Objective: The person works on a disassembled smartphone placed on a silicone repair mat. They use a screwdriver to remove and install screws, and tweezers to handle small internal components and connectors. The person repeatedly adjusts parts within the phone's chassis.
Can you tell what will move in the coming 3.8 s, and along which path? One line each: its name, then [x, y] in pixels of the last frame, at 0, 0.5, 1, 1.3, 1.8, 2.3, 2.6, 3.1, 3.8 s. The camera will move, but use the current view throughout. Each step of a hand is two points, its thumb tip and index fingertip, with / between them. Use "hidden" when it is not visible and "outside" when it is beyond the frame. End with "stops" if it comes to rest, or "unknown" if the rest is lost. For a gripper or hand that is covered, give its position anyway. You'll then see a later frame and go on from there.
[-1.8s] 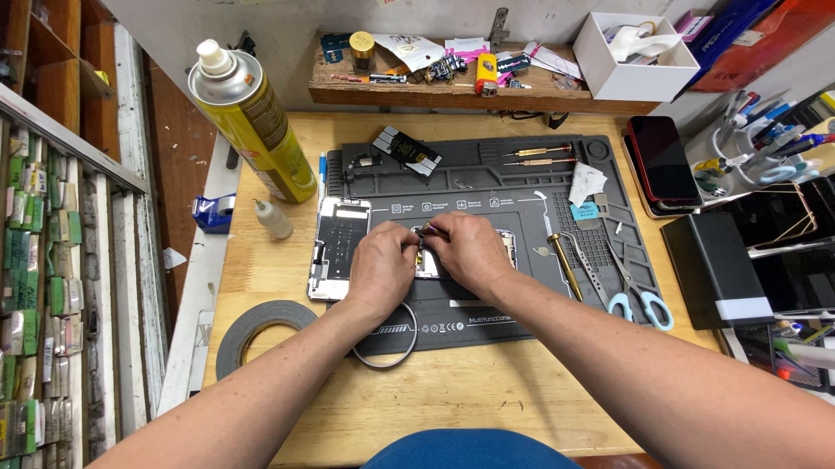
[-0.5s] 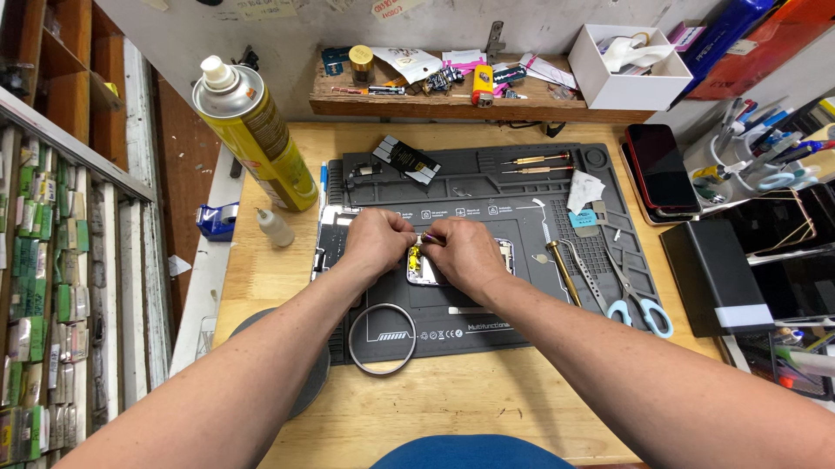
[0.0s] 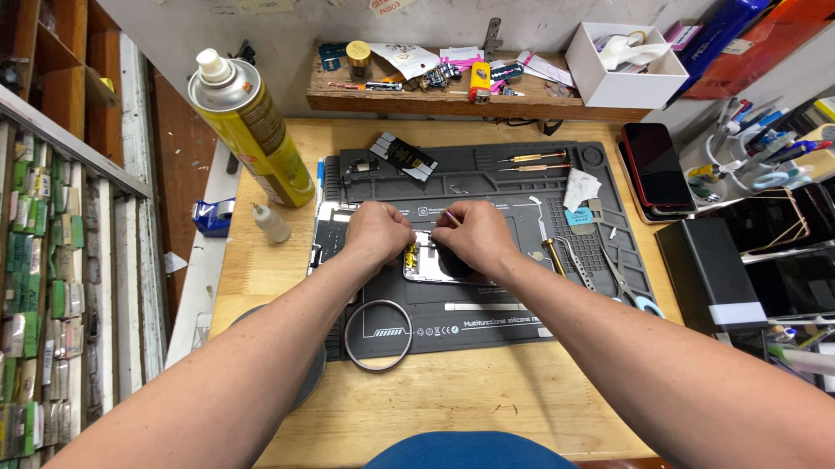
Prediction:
gold precision screwdriver with purple cap: [451, 218] [444, 219] [445, 219] [441, 220] [437, 226] [430, 234] [430, 236] [429, 234] [438, 223]
right hand: [436, 232]/[443, 226] [433, 231]/[435, 228] [433, 233]/[437, 229] [421, 238]/[437, 229] [421, 246]/[432, 223] [428, 242]/[430, 234] [428, 242]/[430, 235] [427, 243]/[429, 235] [428, 239]/[434, 229]

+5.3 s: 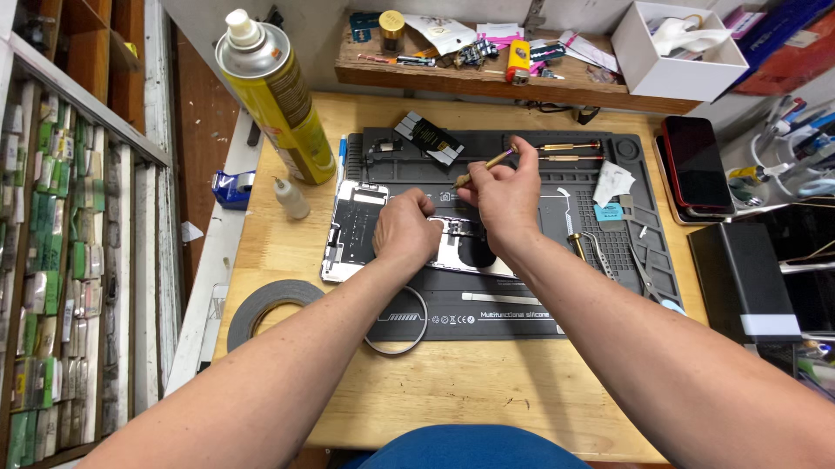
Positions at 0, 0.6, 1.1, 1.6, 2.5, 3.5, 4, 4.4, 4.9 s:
gold precision screwdriver with purple cap: [485, 165] [477, 156] [484, 164] [484, 164] [476, 161] [478, 186] stops
right hand: [473, 165]/[510, 140] [467, 153]/[498, 134] [479, 154]/[484, 163] [475, 157]/[483, 159] [464, 156]/[477, 158] [469, 185]/[498, 160] stops

